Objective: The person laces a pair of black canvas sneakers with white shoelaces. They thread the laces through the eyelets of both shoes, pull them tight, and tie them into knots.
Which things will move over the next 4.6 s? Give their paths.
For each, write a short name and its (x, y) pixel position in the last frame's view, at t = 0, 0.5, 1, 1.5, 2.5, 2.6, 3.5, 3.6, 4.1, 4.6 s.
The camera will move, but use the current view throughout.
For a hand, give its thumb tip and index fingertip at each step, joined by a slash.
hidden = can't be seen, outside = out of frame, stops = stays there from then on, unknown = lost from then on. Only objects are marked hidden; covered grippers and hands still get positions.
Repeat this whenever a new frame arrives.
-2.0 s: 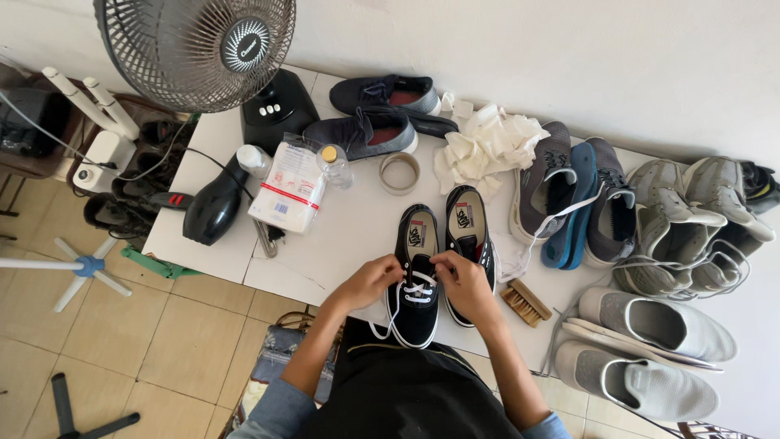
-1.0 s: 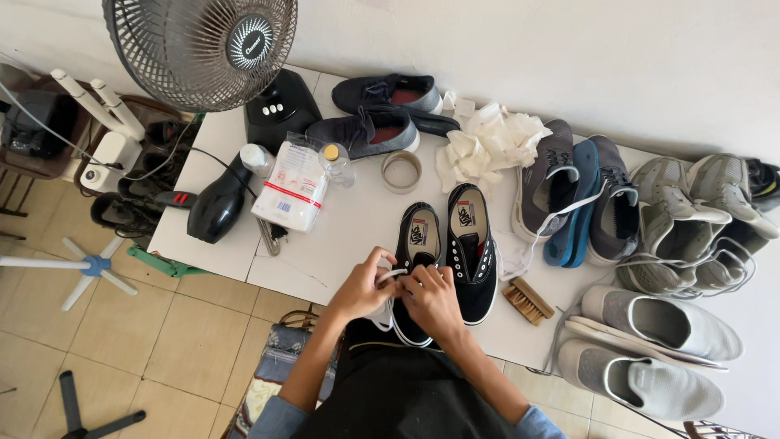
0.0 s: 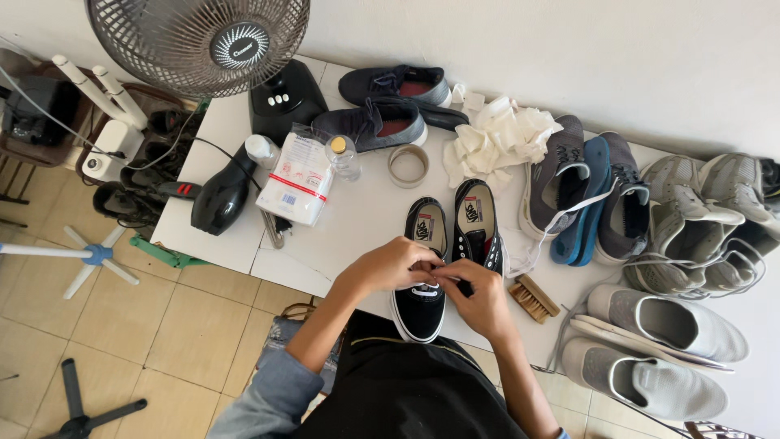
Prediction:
white shoelace: (424, 283) (424, 280) (425, 283) (425, 282) (429, 283) (429, 281) (428, 283) (429, 283) (448, 292) (445, 301)
left hand: (435, 284)/(439, 273) (430, 258)/(429, 261) (423, 262)/(426, 268) (428, 265)/(430, 272) (418, 293)/(416, 281) (414, 287)/(415, 275) (396, 271)/(394, 276) (379, 274)/(377, 286) (423, 263)/(432, 274) (464, 226)/(471, 225)
right hand: (437, 278)/(431, 274) (456, 255)/(444, 251) (443, 275)/(448, 268) (442, 276)/(445, 271) (461, 287)/(465, 277) (447, 280)/(455, 277) (470, 291)/(466, 285) (475, 300)/(469, 292) (508, 283)/(479, 276) (488, 239)/(509, 220)

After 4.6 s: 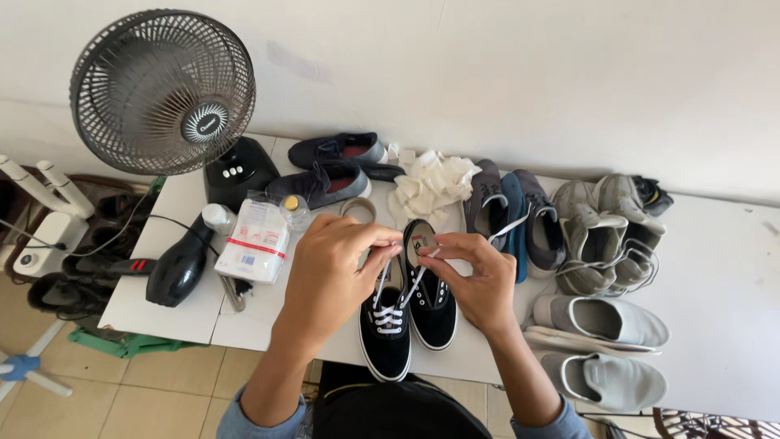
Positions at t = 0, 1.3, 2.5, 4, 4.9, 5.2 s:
white shoelace: (390, 313) (402, 313) (383, 319) (389, 309) (381, 307) (380, 298)
left hand: (395, 246)/(398, 243) (426, 280)/(422, 271) (375, 307)/(373, 296) (384, 297)/(381, 288) (377, 291)/(377, 282) (353, 271)/(357, 274)
right hand: (420, 258)/(432, 239) (444, 251)/(442, 253) (388, 302)/(391, 308) (391, 290)/(392, 290) (383, 290)/(386, 292) (384, 302)/(393, 298)

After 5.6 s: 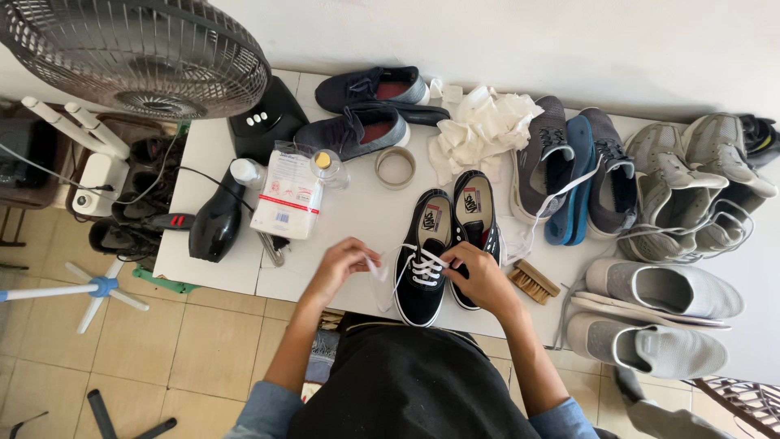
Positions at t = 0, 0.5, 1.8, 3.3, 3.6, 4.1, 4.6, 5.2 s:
white shoelace: (423, 266) (426, 264) (432, 262) (434, 263) (427, 263) (430, 264) (431, 263) (439, 258)
left hand: (364, 251)/(366, 250) (400, 242)/(407, 249) (413, 261)/(405, 264) (413, 271)/(419, 256) (413, 260)/(415, 243) (413, 248)/(413, 251) (396, 251)/(394, 257) (444, 217)/(454, 211)
right hand: (447, 273)/(442, 263) (447, 246)/(437, 236) (458, 266)/(455, 265) (527, 270)/(522, 272) (445, 256)/(452, 254) (453, 261)/(456, 262) (481, 274)/(478, 269) (478, 230)/(476, 220)

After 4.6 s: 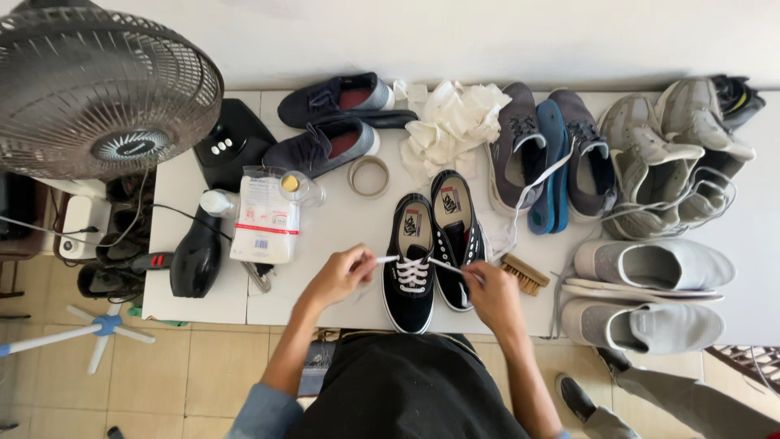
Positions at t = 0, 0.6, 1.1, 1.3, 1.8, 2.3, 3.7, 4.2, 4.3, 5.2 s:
left hand: (375, 266)/(374, 271) (404, 236)/(413, 230) (410, 230)/(420, 224) (413, 232)/(421, 227) (420, 241)/(427, 235) (442, 253)/(441, 219) (343, 268)/(349, 234) (388, 260)/(387, 258) (377, 263)/(383, 258) (417, 268)/(415, 230)
right hand: (464, 276)/(461, 271) (444, 241)/(439, 232) (452, 224)/(451, 220) (456, 225)/(454, 224) (456, 227)/(451, 227) (426, 249)/(420, 246) (485, 269)/(493, 253) (445, 255)/(446, 270) (447, 255)/(447, 270) (414, 253)/(408, 248)

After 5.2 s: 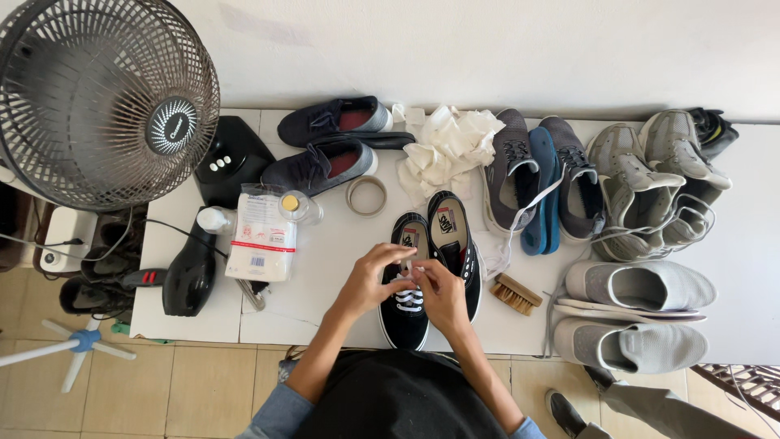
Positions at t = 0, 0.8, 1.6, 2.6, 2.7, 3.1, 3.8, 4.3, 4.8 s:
black canvas sneaker: (405, 282) (405, 282) (405, 282) (405, 282) (405, 282) (405, 282) (405, 282) (365, 300) (358, 304)
black canvas sneaker: (453, 252) (453, 252) (453, 252) (453, 252) (453, 252) (453, 252) (453, 252) (442, 284) (421, 299)
white shoelace: (408, 289) (408, 287) (407, 284) (408, 285) (408, 284) (406, 284) (369, 317) stops
left hand: (416, 286)/(415, 249) (410, 274)/(415, 259) (407, 270)/(411, 262) (411, 268)/(412, 258) (405, 263)/(410, 257) (404, 263)/(402, 264) (407, 265)/(405, 253) (389, 290)/(371, 292) (387, 303)/(386, 286)
right hand: (412, 271)/(406, 266) (411, 274)/(411, 269) (414, 266)/(410, 259) (401, 283)/(408, 268) (405, 278)/(406, 264) (407, 272)/(412, 270) (449, 289)/(456, 266) (427, 287)/(432, 283) (461, 291)/(459, 272)

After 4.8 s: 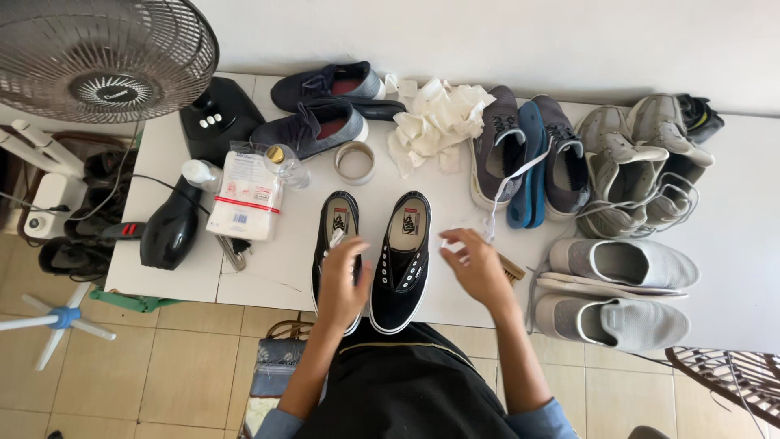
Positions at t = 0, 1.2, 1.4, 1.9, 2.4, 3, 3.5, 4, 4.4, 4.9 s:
white shoelace: (494, 209) (494, 209) (494, 209) (494, 209) (494, 209) (476, 222) (413, 293) (437, 264) (447, 271) (399, 287)
wooden shoe brush: (511, 270) (464, 273) (390, 362) (411, 304) (499, 262) stops
left hand: (367, 262)/(367, 244) (367, 246)/(361, 241) (420, 253)/(416, 241) (424, 242)/(396, 250) (426, 239)/(410, 247) (463, 264)/(482, 221) (384, 287)/(384, 300) (376, 279)/(378, 279) (374, 275)/(380, 270) (389, 283)/(395, 276)
right hand: (442, 253)/(441, 236) (455, 280)/(468, 260) (387, 373)/(375, 356) (399, 311)/(393, 293) (493, 258)/(509, 252) (446, 245)/(447, 255) (447, 287)/(460, 306) (497, 252)/(493, 267) (520, 260)/(507, 277) (412, 296)/(409, 292)

